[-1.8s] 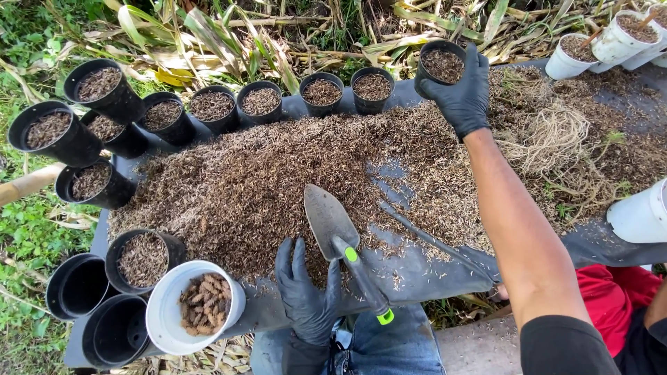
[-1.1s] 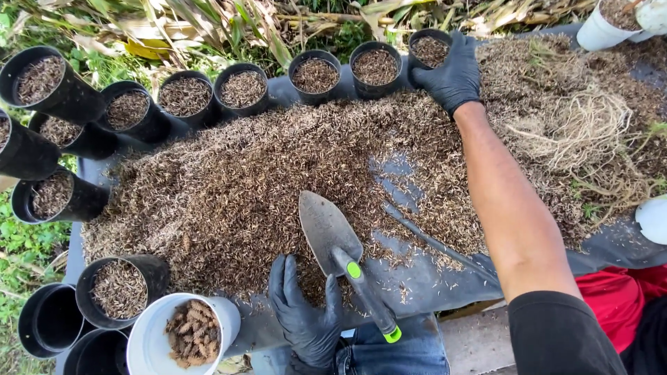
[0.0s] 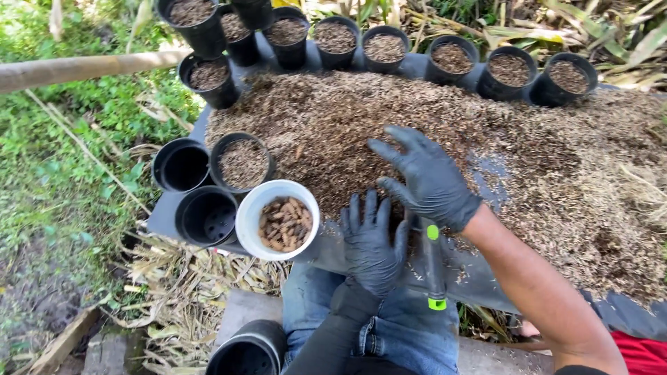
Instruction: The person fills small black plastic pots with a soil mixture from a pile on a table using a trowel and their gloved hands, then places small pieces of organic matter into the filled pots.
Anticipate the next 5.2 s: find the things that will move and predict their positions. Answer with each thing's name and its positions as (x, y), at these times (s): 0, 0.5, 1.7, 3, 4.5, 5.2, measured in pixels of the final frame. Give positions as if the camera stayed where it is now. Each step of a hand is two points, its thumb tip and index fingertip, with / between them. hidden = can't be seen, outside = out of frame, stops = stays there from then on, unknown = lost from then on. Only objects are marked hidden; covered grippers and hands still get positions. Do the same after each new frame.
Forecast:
metal trowel with black and green handle: (432, 237) (432, 237) (432, 237) (432, 237) (525, 269) (491, 188)
left hand: (407, 221)/(388, 200) (389, 213)/(373, 194) (381, 208)/(345, 192) (369, 153)/(360, 125) (354, 226)/(349, 212) (359, 208)/(341, 185)
right hand: (380, 181)/(370, 143) (391, 174)/(381, 166) (297, 164)/(301, 161) (410, 155)/(404, 128) (534, 278)/(529, 272) (497, 181)/(525, 185)

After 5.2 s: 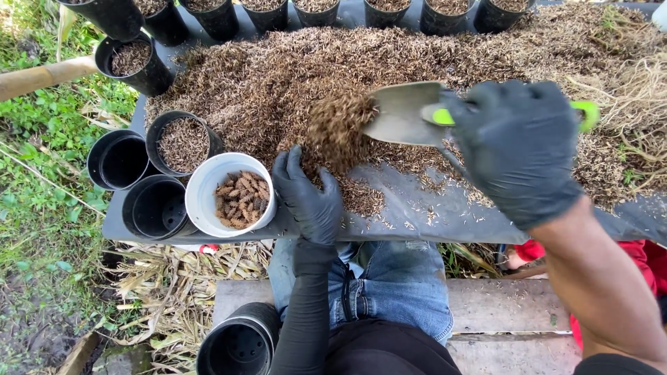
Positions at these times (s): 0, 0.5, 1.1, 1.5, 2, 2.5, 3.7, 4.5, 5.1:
metal trowel with black and green handle: (438, 115) (450, 159) (426, 124) (440, 125) (437, 180) (399, 145) (395, 144) (411, 134) (429, 127)
left hand: (319, 169)/(295, 147) (349, 153)/(285, 118) (326, 138)/(309, 81) (319, 123)/(302, 101) (331, 168)/(321, 129) (374, 162)/(319, 133) (339, 164)/(302, 141) (338, 163)/(323, 140) (324, 172)/(298, 141)
right hand: (443, 106)/(473, 108) (446, 168)/(459, 165) (442, 140)/(436, 116) (450, 124)/(479, 146) (449, 189)/(440, 169) (410, 155)/(400, 129) (405, 150)/(400, 126) (424, 145)/(428, 133) (440, 144)/(446, 126)

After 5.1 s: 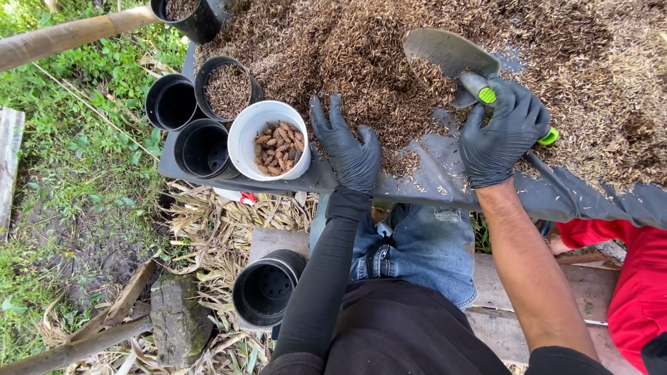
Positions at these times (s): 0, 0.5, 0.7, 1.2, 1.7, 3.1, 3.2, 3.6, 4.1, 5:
metal trowel with black and green handle: (474, 84) (463, 92) (466, 87) (476, 79) (447, 99) (435, 114) (452, 98) (482, 100) (464, 111) (464, 110)
left hand: (358, 130)/(334, 95) (358, 116)/(336, 92) (352, 118)/(339, 92) (343, 118)/(344, 100) (363, 114)/(329, 85) (355, 125)/(340, 91) (351, 125)/(346, 103) (371, 115)/(358, 84) (387, 114)/(385, 89) (235, 74)/(185, 32)
right hand: (485, 105)/(494, 83) (478, 104)/(473, 103) (478, 98)/(473, 99) (484, 92)/(488, 90) (460, 108)/(461, 107) (453, 127)/(443, 121) (481, 115)/(473, 108) (482, 112)/(496, 98) (468, 125)/(475, 107) (469, 123)/(475, 108)

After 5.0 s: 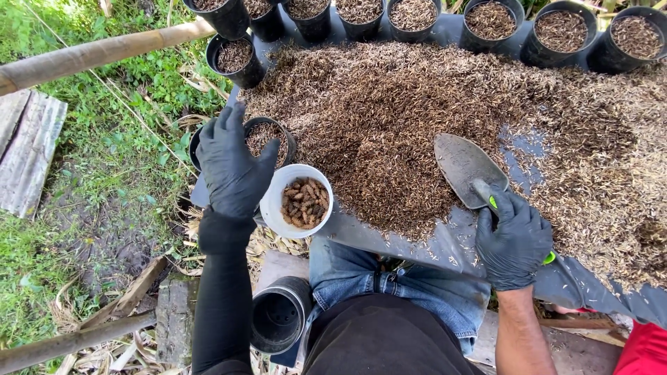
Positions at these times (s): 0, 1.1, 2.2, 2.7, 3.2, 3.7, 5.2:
black plastic pot with soil: (269, 142) (413, 191) (410, 197) stops
metal trowel with black and green handle: (485, 193) (487, 192) (589, 161) (486, 199) (509, 201) (501, 201) (490, 213)
left hand: (277, 141)/(240, 103) (424, 214)/(411, 131) (429, 224)/(391, 177) (432, 224)/(395, 197) (431, 224)/(403, 200) (431, 222)/(404, 187) (421, 231)/(381, 176)
right hand: (488, 205)/(495, 193) (493, 209)/(496, 194) (547, 190)/(566, 161) (455, 192)/(467, 177) (470, 217)/(483, 201) (462, 212)/(473, 199) (452, 210)/(453, 198)

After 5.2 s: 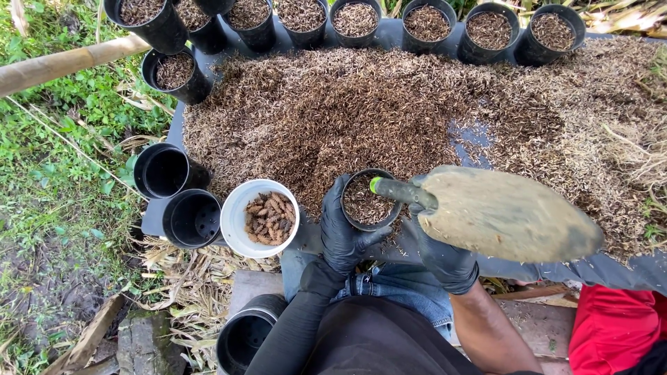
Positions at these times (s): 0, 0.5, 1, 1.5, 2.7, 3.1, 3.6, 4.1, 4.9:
black plastic pot with soil: (370, 200) (384, 219) (404, 221) (406, 225) (378, 224) (378, 222) (421, 208) outside outside
metal trowel with black and green handle: (448, 205) (490, 224) (491, 230) (478, 222) (445, 203) (454, 204) stops
left hand: (388, 231)/(342, 182) (401, 254)/(362, 193) (412, 250)/(375, 195) (414, 254)/(380, 197) (398, 247)/(345, 199) (394, 242)/(333, 201) (397, 242)/(352, 201) (387, 224)/(372, 200) (388, 224)/(378, 202)
right hand: (414, 206)/(413, 195) (443, 238)/(440, 228) (460, 245)/(455, 236) (463, 240)/(460, 225) (451, 221)/(452, 193) (382, 266)/(408, 192) (398, 238)/(416, 178) (535, 11)/outside (520, 12)/outside

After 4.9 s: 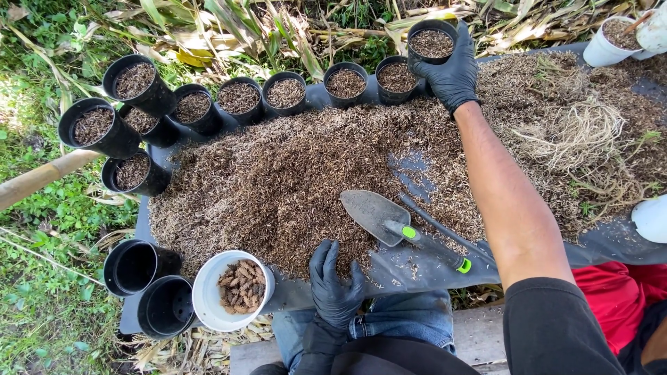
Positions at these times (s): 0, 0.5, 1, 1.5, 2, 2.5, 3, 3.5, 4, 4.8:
black plastic pot with soil: (431, 45) (434, 47) (418, 75) stops
metal trowel with black and green handle: (401, 228) (401, 228) (399, 230) (425, 206) (382, 234) (456, 257) (366, 218) (373, 189) (456, 238) (378, 195)
left hand: (352, 262)/(335, 245) (351, 261)/(336, 244) (343, 261)/(332, 243) (327, 259)/(299, 236) (310, 246)/(306, 219) (327, 272)/(289, 249) (310, 231)/(288, 208) (281, 223)/(273, 199) (296, 221)/(260, 204) (293, 210)/(271, 190)
right hand: (411, 61)/(454, 20) (411, 63)/(464, 23) (395, 238)/(397, 209) (443, 229)/(437, 208) (406, 249)/(393, 228) (473, 259)/(469, 257) (375, 227)/(386, 225) (391, 205)/(388, 174) (461, 247)/(500, 251) (401, 219)/(391, 200)

